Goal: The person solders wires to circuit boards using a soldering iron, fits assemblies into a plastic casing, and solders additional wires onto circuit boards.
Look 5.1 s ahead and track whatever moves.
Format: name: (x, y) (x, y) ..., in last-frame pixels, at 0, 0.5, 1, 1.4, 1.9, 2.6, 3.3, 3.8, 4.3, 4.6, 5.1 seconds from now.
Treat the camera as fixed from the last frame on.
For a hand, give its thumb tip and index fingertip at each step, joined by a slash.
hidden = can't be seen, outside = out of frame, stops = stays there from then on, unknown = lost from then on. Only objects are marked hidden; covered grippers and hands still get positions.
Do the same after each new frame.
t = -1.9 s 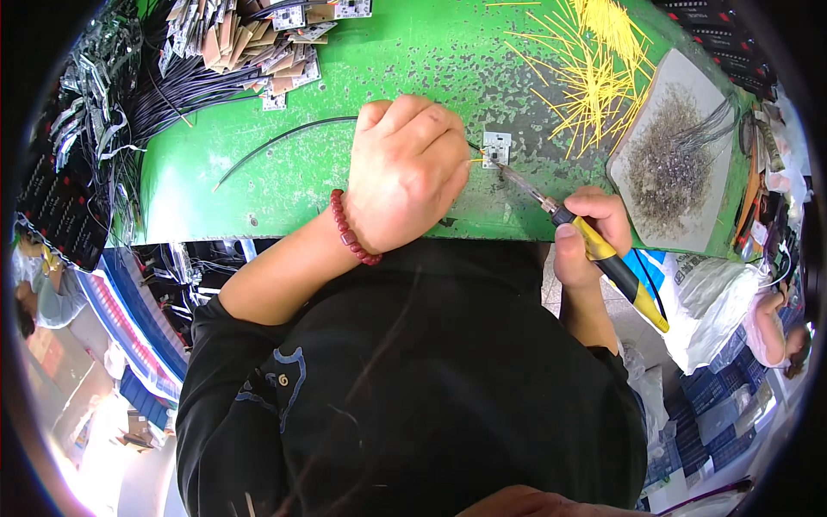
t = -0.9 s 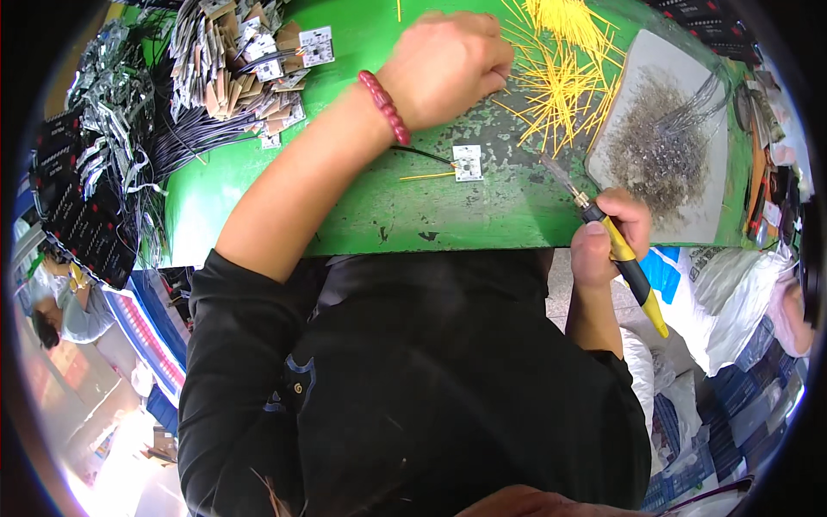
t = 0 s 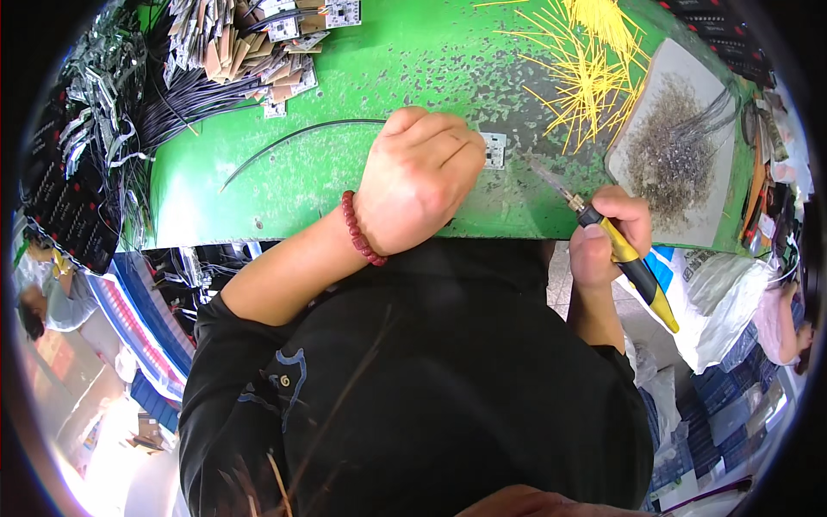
yellow and black soldering iron: (618, 246) (596, 247) (596, 216) (572, 202) (574, 198) (695, 231) (738, 300) (636, 196) (580, 181) (574, 187) (553, 196)
bunch of metal antenna strips with black cables: hidden hidden hidden (104, 105) (101, 102) (66, 275) outside outside (286, 127) (268, 145) (249, 151)
left hand: (466, 165)/(475, 160) (468, 164)/(477, 159) (461, 164)/(471, 157) (465, 169)/(458, 156) (105, 121)/(99, 126) (69, 307)/(50, 287) outside unknown
right hand: (590, 234)/(603, 202) (553, 232)/(570, 206) (563, 202)/(586, 158) (537, 166)/(536, 144) (537, 161)/(540, 131) (684, 200)/(698, 152) (632, 157)/(749, 144) (572, 99)/(607, 88) (553, 139)/(550, 123) (548, 140)/(546, 126) (508, 157)/(513, 143)

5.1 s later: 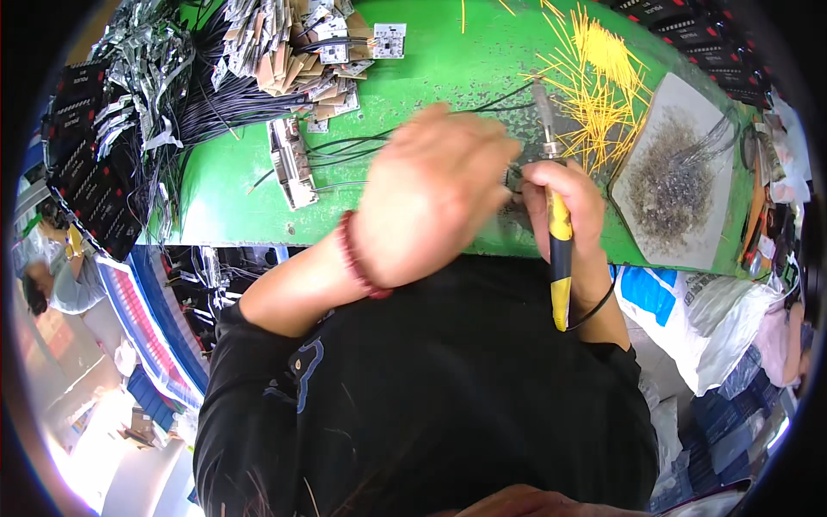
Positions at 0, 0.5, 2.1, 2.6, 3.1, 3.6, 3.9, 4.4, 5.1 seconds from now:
yellow and black soldering iron: (560, 220) (573, 222) (580, 228) (634, 240) (700, 262) (701, 265) (637, 253) (611, 247) (611, 243)
bunch of metal antenna strips with black cables: (292, 163) (270, 167) (259, 169) (263, 161) (279, 158) (273, 161) (265, 163) stops
left hand: (479, 184)/(496, 153) (501, 189)/(503, 181) (492, 184)/(490, 178) (486, 179)/(490, 175) (480, 175)/(485, 171) (479, 173)/(481, 170) (491, 171)/(490, 166) stops
right hand: (522, 184)/(527, 172) (529, 189)/(543, 163) (529, 192)/(566, 166) (631, 231)/(623, 177) (694, 228)/(699, 221) (698, 236)/(696, 232) (621, 237)/(622, 222) (582, 225)/(590, 211) (579, 223)/(588, 211)

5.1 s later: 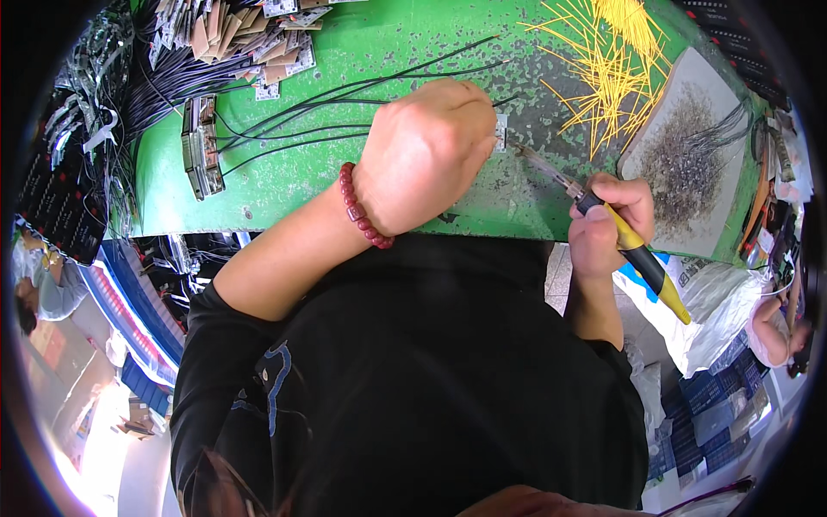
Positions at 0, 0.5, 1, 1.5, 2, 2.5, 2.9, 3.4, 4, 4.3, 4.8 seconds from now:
yellow and black soldering iron: (620, 230) (618, 225) (623, 229) (621, 189) (595, 165) (585, 187) (588, 189) (584, 187) (575, 170) (689, 236) (703, 249)
bunch of metal antenna strips with black cables: (202, 146) (203, 146) (204, 146) (202, 149) (200, 149) (194, 150) (195, 148) (195, 147) (201, 143) (205, 143) (220, 137)
right hand: (586, 204)/(596, 190) (582, 199)/(591, 184) (595, 202)/(603, 187) (587, 141)/(606, 104) (537, 118)/(568, 86) (535, 144)/(572, 115) (535, 143)/(572, 114) (531, 141)/(568, 113) (525, 134)/(542, 103) (699, 238)/(691, 172) (696, 208)/(704, 204)

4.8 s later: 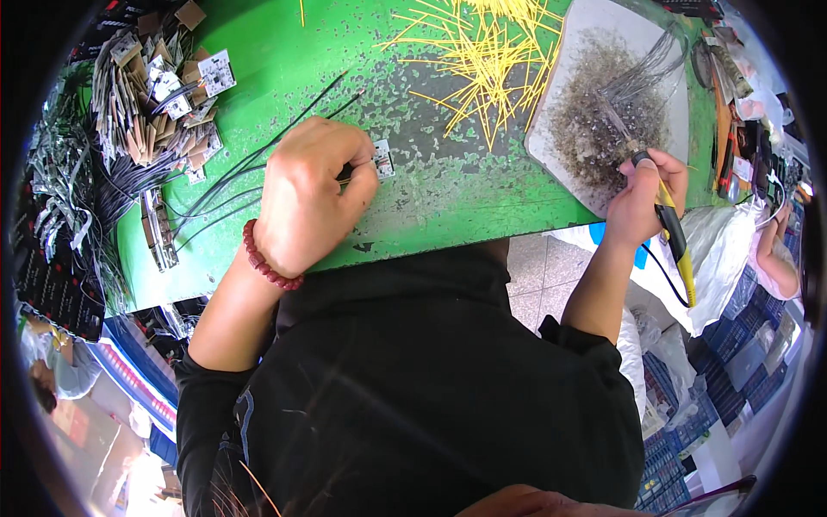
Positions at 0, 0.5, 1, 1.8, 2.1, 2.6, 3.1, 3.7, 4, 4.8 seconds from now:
yellow and black soldering iron: (662, 200) (663, 201) (660, 205) (535, 207) (528, 203) (536, 202) (529, 200) (525, 198) (540, 204) (529, 195)
left hand: (362, 162)/(360, 161) (368, 160)/(362, 162) (364, 158)/(359, 162) (367, 153)/(362, 155) (368, 153)/(362, 155) (367, 154)/(361, 156) (369, 149)/(359, 148) (374, 145)/(361, 143) (377, 144)/(362, 143) (361, 154)/(350, 146)
right hand: (642, 159)/(650, 152) (650, 167)/(657, 161) (649, 173)/(652, 167) (487, 192)/(501, 171) (479, 195)/(493, 169) (489, 190)/(501, 167) (480, 188)/(496, 165) (478, 189)/(491, 167) (499, 189)/(514, 163) (484, 171)/(490, 132)

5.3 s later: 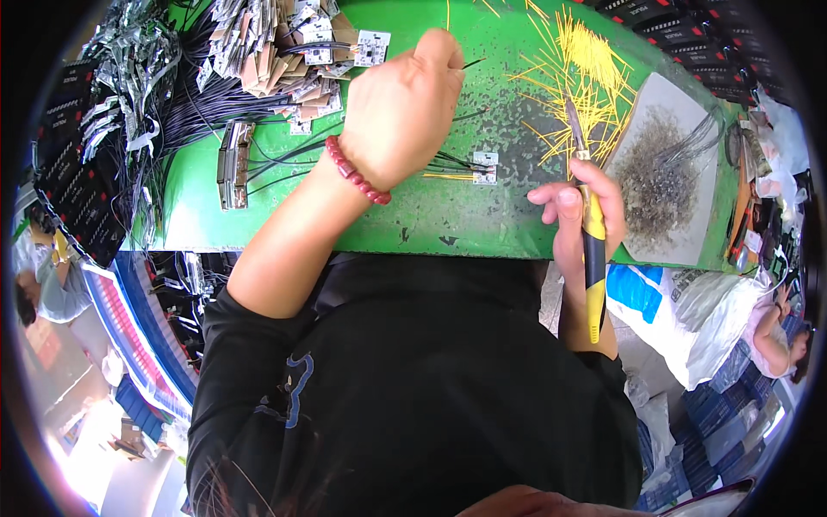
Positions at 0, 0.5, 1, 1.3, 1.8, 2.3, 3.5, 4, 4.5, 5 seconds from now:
yellow and black soldering iron: (592, 217) (584, 183) (587, 161) (561, 203) (564, 206) (518, 192) (689, 249) (682, 257) (585, 260) (586, 263)
bunch of metal antenna strips with black cables: (235, 164) (235, 165) (233, 164) (232, 163) (233, 164) (233, 159) (266, 146) (254, 150) (248, 156) (245, 156)
left hand: (454, 78)/(441, 65) (472, 133)/(465, 124) (470, 175)/(469, 165) (483, 175)/(477, 163) (477, 180)/(470, 179) (467, 185)/(464, 178) (468, 183)/(467, 182) (477, 183)/(475, 182) (473, 181)/(476, 176) (473, 179)/(470, 180)
right hand: (566, 191)/(570, 160) (534, 152)/(558, 116) (515, 136)/(543, 86) (505, 170)/(521, 137) (513, 172)/(532, 140) (494, 188)/(475, 162) (680, 223)/(684, 214) (680, 237)/(682, 229) (553, 243)/(563, 225) (557, 245)/(567, 228)

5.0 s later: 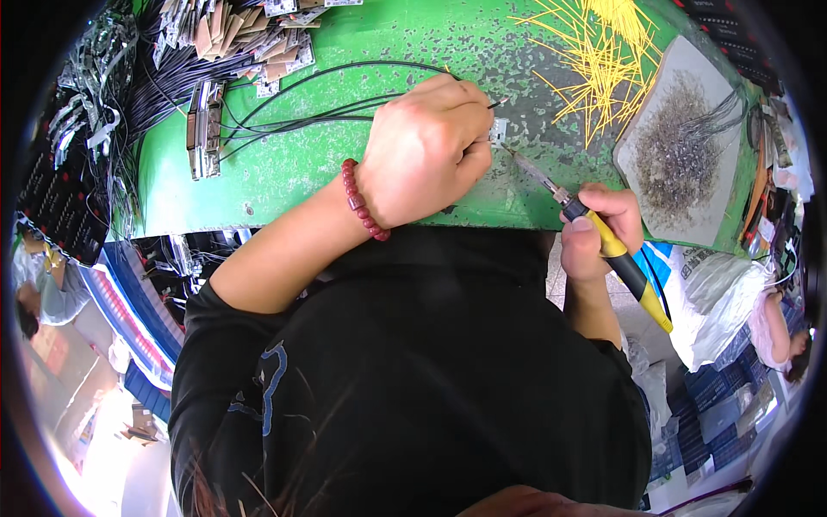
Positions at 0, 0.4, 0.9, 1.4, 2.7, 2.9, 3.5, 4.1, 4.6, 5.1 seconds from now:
yellow and black soldering iron: (605, 239) (604, 237) (603, 233) (601, 229) (574, 153) (577, 169) (571, 162) (604, 182) (613, 226) (611, 226)
left hand: (474, 136)/(472, 138) (475, 135)/(472, 136) (474, 132)/(470, 127) (479, 129)/(469, 127) (483, 134)/(480, 124) (488, 130)/(482, 119) (484, 133)/(479, 119) (472, 129)/(471, 124) unknown
right hand: (573, 217)/(584, 197) (575, 218)/(585, 197) (570, 212)/(581, 191) (564, 208)/(577, 187) (531, 125)/(546, 90) (525, 134)/(548, 106) (515, 133)/(539, 100) (569, 159)/(574, 115) (581, 200)/(589, 183) (574, 204)/(585, 184)

